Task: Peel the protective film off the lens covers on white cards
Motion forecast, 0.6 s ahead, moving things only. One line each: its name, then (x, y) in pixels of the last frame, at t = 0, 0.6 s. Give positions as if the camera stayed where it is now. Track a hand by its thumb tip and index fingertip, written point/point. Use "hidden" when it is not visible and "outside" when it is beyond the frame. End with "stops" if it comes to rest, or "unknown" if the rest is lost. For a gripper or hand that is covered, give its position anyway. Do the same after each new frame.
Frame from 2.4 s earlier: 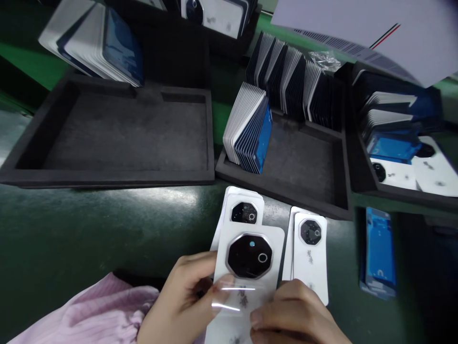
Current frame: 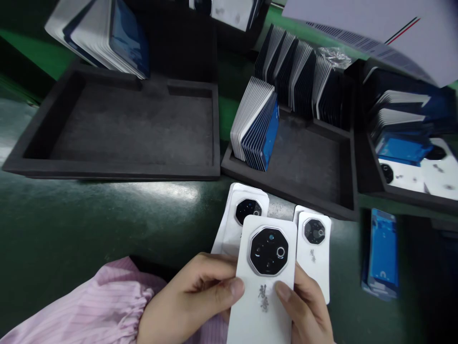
left hand: (256, 274)/(222, 309) (260, 289)/(258, 334)

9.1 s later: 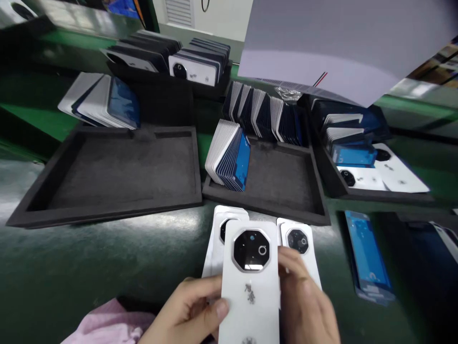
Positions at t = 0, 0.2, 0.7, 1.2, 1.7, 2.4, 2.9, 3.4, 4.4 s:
white card with black octagonal lens cover: (250, 290) (249, 293) (250, 291) (252, 305) (252, 305) (255, 302) (254, 292) (256, 293) (257, 296)
clear protective film: hidden (319, 252) (295, 278) (264, 269) (262, 268) (260, 265) (259, 262) (263, 269) (264, 273)
left hand: (235, 298)/(249, 289) (237, 293)/(252, 288) (243, 290)/(256, 288) (247, 302)/(261, 305) (245, 300)/(259, 301) (248, 301)/(261, 305) (244, 304)/(257, 313) (242, 306)/(249, 334) (243, 313)/(250, 340)
right hand: (294, 272)/(278, 261) (322, 258)/(334, 247) (310, 268)/(314, 273) (279, 267)/(280, 268) (277, 265)/(276, 264) (276, 266)/(271, 262) (274, 262)/(277, 244) (272, 265)/(273, 252) (271, 269)/(267, 249)

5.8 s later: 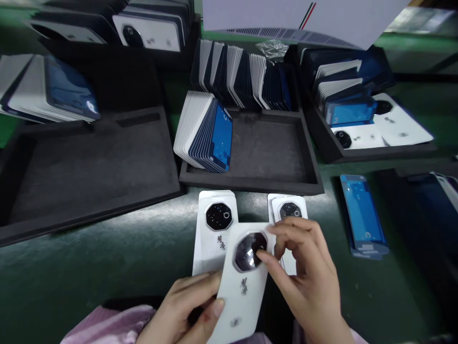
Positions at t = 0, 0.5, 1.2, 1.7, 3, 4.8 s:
white card with black octagonal lens cover: (243, 284) (232, 278) (234, 283) (236, 294) (237, 298) hidden
clear protective film: (250, 251) (230, 235) (232, 240) (237, 249) (244, 263) hidden
left hand: (226, 297)/(247, 276) (218, 278)/(216, 228) (226, 286)/(225, 235) (229, 297)/(231, 241) (219, 309)/(221, 268) unknown
right hand: (263, 247)/(266, 237) (248, 244)/(242, 222) (234, 257)/(239, 227) (243, 247)/(241, 228) (252, 260)/(244, 239) unknown

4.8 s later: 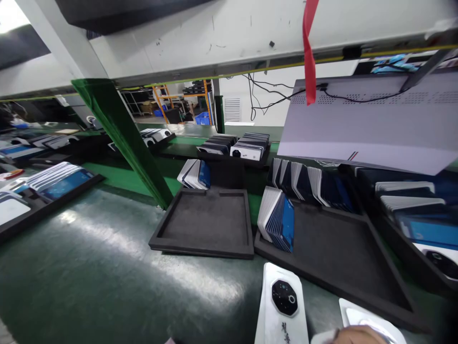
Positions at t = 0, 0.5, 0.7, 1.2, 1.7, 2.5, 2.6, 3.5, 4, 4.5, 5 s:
clear protective film: hidden hidden hidden (310, 338) (315, 323) (303, 330) (303, 330) (309, 334) (373, 336) (358, 341) outside

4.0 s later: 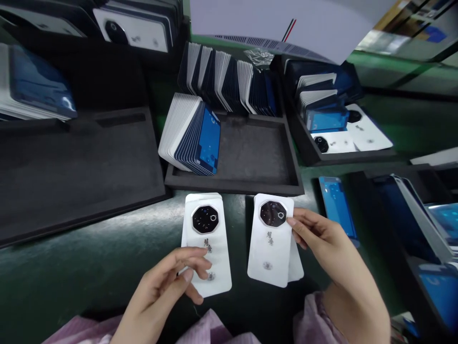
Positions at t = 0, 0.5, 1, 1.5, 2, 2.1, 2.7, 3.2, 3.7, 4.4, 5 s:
white card with black octagonal lens cover: (270, 240) (263, 259) (216, 289) (215, 288) (217, 288) (218, 289) (214, 289) (214, 288) (214, 310) (213, 308) (212, 307)
clear protective film: (273, 214) (262, 225) (207, 265) (208, 267) (209, 266) (208, 261) (209, 255) (211, 262) (213, 269) (214, 264) (212, 263)
left hand: (191, 260)/(205, 256) (197, 263)/(209, 250) (207, 277)/(194, 308) (209, 278)/(204, 307) (212, 289)/(214, 298) (209, 281)/(214, 285) (206, 273)/(215, 263) (205, 272)/(215, 262) (206, 289)/(223, 266) stops
right hand: (285, 215)/(282, 219) (277, 224)/(274, 212) (225, 255)/(212, 235) (223, 256)/(216, 246) (228, 257)/(222, 262) (228, 262)/(228, 271) (222, 255)/(222, 250) (231, 261)/(232, 267) (226, 262)/(224, 265) (228, 253)/(226, 252) (225, 257)/(221, 254)

